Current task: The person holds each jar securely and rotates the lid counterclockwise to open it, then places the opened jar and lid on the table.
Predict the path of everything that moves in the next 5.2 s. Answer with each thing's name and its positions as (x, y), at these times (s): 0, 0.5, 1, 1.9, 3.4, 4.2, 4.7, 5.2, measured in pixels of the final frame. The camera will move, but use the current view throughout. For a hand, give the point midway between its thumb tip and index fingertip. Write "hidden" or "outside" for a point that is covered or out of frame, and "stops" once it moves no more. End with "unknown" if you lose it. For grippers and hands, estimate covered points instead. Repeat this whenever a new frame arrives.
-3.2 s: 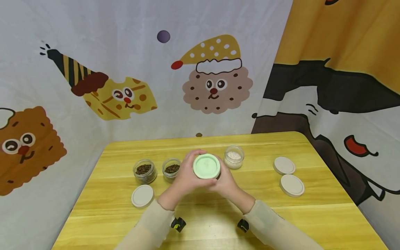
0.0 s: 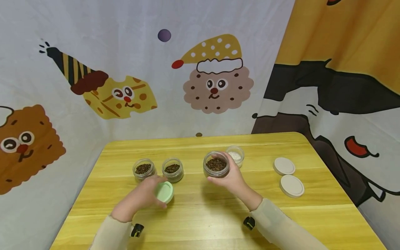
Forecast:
light green lid: (164, 192) (169, 194) (173, 194) (172, 192) (172, 192) (168, 192) stops
clear jar of dark brown bits: (216, 165) (217, 165) (217, 165) (217, 164) (218, 164) (226, 163) (240, 158) (258, 151)
left hand: (167, 193) (172, 197) (175, 197) (175, 194) (174, 193) (169, 169) (190, 162) (207, 162)

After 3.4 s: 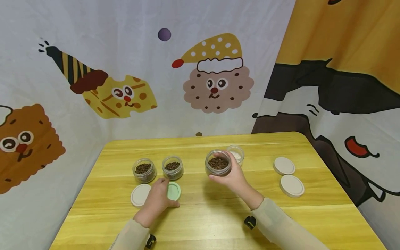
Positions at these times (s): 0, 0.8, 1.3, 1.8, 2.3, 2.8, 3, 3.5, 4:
clear jar of dark brown bits: (218, 164) (226, 163) (240, 158) (258, 151) (262, 153) (259, 156) stops
left hand: (174, 193) (169, 168) (190, 162) (207, 161) (215, 163) (215, 166) stops
right hand: (216, 165) (224, 163) (238, 158) (257, 150) (263, 152) (259, 155) stops

